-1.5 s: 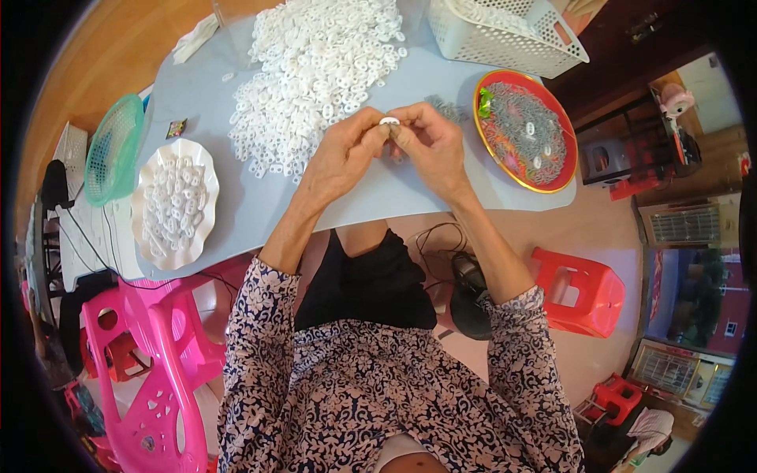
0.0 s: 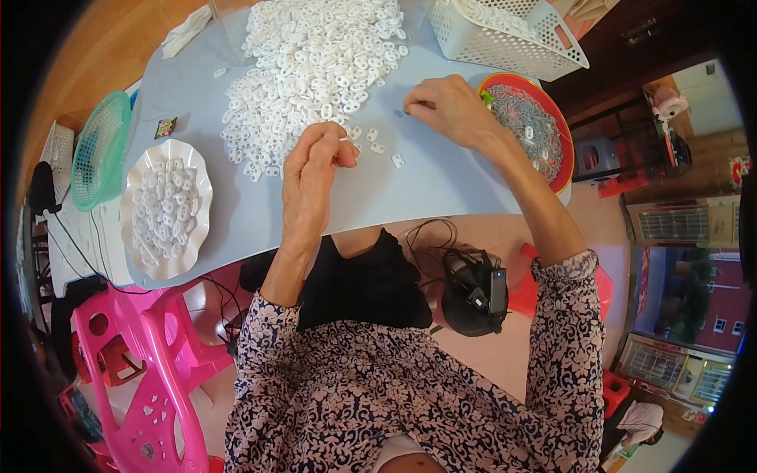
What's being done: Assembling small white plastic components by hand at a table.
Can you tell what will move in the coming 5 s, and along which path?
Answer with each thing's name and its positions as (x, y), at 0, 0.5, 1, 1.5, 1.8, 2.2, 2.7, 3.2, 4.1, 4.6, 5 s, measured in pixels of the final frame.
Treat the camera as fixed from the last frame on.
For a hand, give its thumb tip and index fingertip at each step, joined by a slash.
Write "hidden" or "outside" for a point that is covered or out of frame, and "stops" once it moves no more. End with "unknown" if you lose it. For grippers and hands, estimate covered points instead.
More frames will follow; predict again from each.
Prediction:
small metal spring: hidden hidden hidden hidden hidden (399, 69) (373, 104) (360, 91) (373, 97) stops
left hand: (331, 134)/(348, 136) (338, 136)/(354, 140) (344, 137)/(357, 140) (344, 140)/(357, 143) (344, 141)/(357, 144) (335, 138)/(349, 142) (345, 109)/(353, 99) (355, 103)/(359, 100) (361, 100)/(373, 97) stops
right hand: (414, 106)/(419, 105) (426, 103)/(426, 101) (429, 98)/(426, 95) (416, 67)/(414, 65) (406, 68)/(409, 68) (405, 79)/(412, 76) (382, 104)/(382, 99) (374, 98)/(367, 89) (381, 97)/(372, 88) stops

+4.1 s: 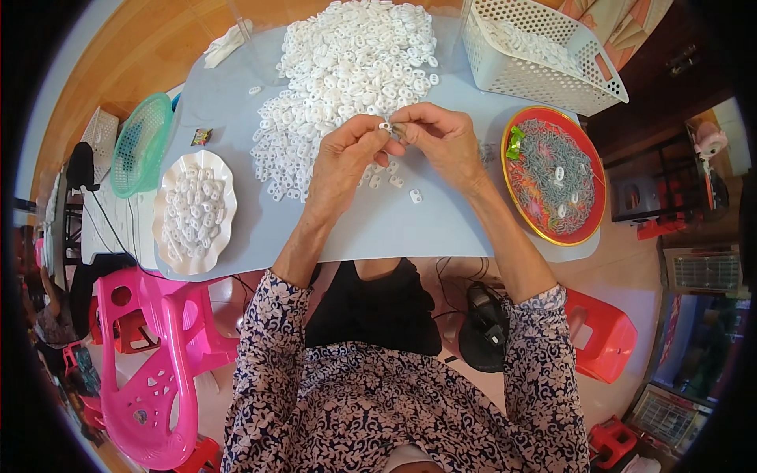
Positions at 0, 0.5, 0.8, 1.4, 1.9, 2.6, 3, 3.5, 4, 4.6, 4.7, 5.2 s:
small white plastic piece: (386, 127) (380, 125) (384, 126) (385, 127) (395, 131) (386, 126) (397, 129) (392, 127) (393, 127) (407, 120) (412, 116) (420, 106)
left hand: (381, 131)/(394, 128) (377, 127)/(390, 128) (382, 130)/(393, 132) (385, 132)/(393, 135) (389, 138)/(396, 144) (383, 130)/(396, 136) (395, 139)/(406, 139) (391, 133)/(403, 136) (390, 133)/(403, 139) (376, 128)/(382, 132) (350, 127)/(350, 123) (375, 136)/(380, 124)
right hand: (403, 129)/(394, 119) (402, 127)/(397, 113) (400, 129)/(397, 117) (403, 130)/(398, 117) (407, 132)/(399, 120) (402, 127)/(397, 127) (406, 121)/(405, 132) (405, 124)/(403, 131) (406, 123)/(403, 130) (409, 116)/(407, 121) (417, 114)/(413, 115) (421, 108)/(415, 107)

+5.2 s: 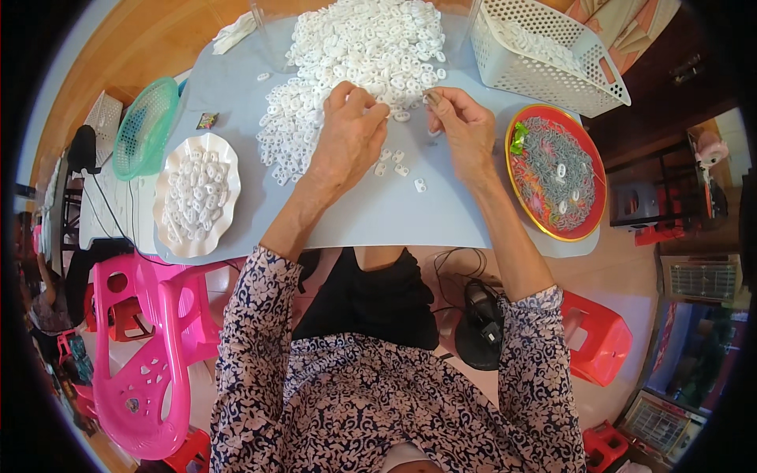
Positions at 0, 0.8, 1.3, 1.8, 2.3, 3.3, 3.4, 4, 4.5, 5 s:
small white plastic piece: (428, 98) (429, 97) (426, 101) (411, 114) (411, 110) (413, 110) (409, 114) (411, 118) (414, 119) (415, 96)
small white plastic piece: hidden (415, 107) (406, 106) (405, 100) (414, 102) (415, 101) (411, 103) (413, 112) (415, 116) (415, 91)
left hand: (382, 126)/(388, 115) (406, 110)/(415, 108) (400, 103)/(403, 102) (395, 98)/(401, 93) (402, 102)/(407, 99) (401, 100)/(410, 111) (400, 98)/(409, 111) (404, 103)/(404, 123) (405, 107)/(406, 126) (393, 95)/(400, 119)
right hand: (429, 100)/(423, 99) (436, 93)/(423, 96) (431, 100)/(421, 95) (418, 114)/(418, 96) (420, 115)/(416, 93) (412, 117)/(415, 95) (406, 122)/(411, 96) (405, 127)/(411, 110) (405, 129)/(414, 116) (426, 97)/(427, 88)

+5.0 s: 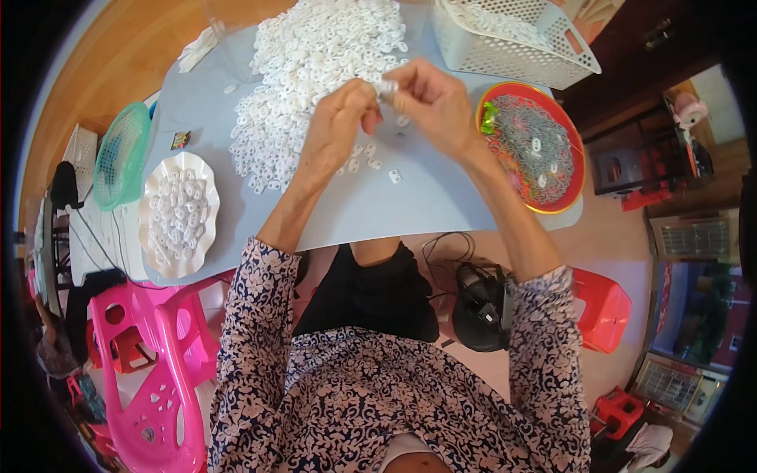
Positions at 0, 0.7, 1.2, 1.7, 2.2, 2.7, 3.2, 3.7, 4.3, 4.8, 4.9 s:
small white plastic piece: hidden hidden hidden hidden hidden (374, 110) (380, 120) (385, 123) (378, 120) stops
small metal spring: hidden hidden hidden hidden (399, 131) (387, 118) stops
left hand: (365, 90)/(374, 113) (313, 118)/(339, 126) (319, 120)/(343, 130) (341, 121)/(344, 117) (358, 136)/(358, 130) (369, 115)/(377, 117) (376, 121)/(387, 127) (378, 125)/(388, 136) (373, 124)/(381, 134) stops
right hand: (398, 89)/(398, 80) (430, 112)/(426, 107) (449, 95)/(451, 95) (407, 116)/(412, 111) (405, 131)/(407, 124) (392, 120)/(392, 109) (397, 116)/(394, 106) (396, 119)/(391, 112) (389, 125)/(385, 117) (393, 123)/(393, 109) (393, 122)/(393, 109)

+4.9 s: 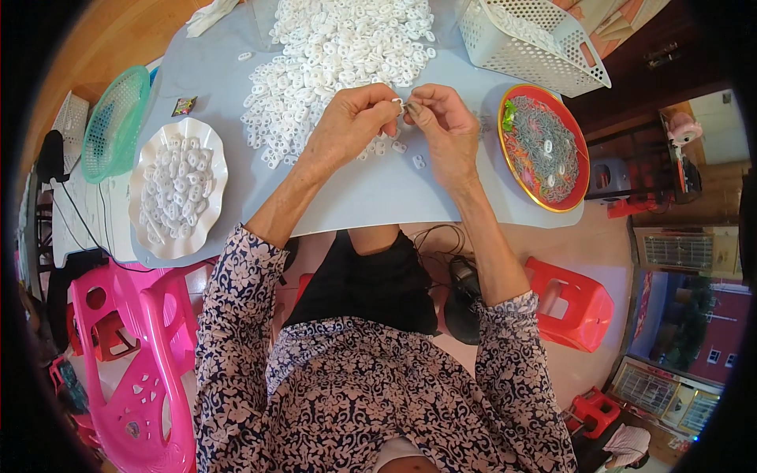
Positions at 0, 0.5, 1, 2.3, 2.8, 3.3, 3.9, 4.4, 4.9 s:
small white plastic piece: (399, 104) (401, 104) (406, 104) (407, 106) (404, 103) (415, 101) (454, 98) (415, 104) (400, 116)
small white plastic piece: hidden hidden hidden hidden hidden hidden hidden (378, 87) (398, 95)
left hand: (393, 107)/(398, 121) (396, 108)/(400, 123) (403, 113)/(405, 124) (400, 102)/(407, 118) (395, 94)/(404, 105) (400, 110)/(404, 113) (428, 108)/(421, 102) (370, 79)/(382, 88) (390, 98)/(397, 97)
right hand: (412, 107)/(413, 94) (414, 108)/(410, 104) (417, 107)/(420, 97) (414, 106)/(412, 103) (414, 107)/(410, 104) (421, 104)/(418, 103) (458, 103)/(457, 100) (425, 104)/(421, 107) (409, 116)/(410, 113)

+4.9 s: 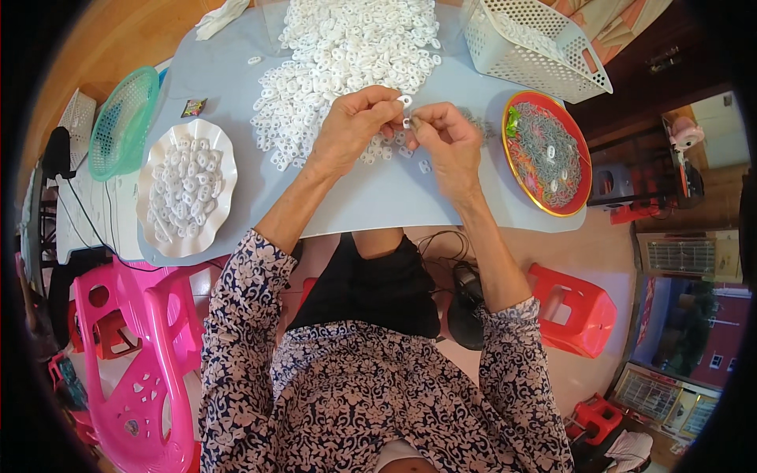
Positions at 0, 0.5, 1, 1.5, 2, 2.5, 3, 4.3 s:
small white plastic piece: (405, 101) (409, 101) (412, 114) (412, 107) (406, 115) (410, 116) (408, 121) (410, 114)
left hand: (397, 104)/(404, 103) (397, 101)/(407, 112) (402, 110)/(399, 122) (401, 107)/(400, 123) (396, 109)/(392, 125) (399, 110)/(391, 127) (397, 117)/(387, 131) (400, 110)/(394, 126)
right hand: (416, 122)/(417, 119) (414, 124)/(421, 108) (415, 125)/(423, 109) (411, 127)/(414, 101) (412, 127)/(412, 105) (400, 134)/(408, 107) (398, 136)/(406, 114) (406, 132)/(410, 107)

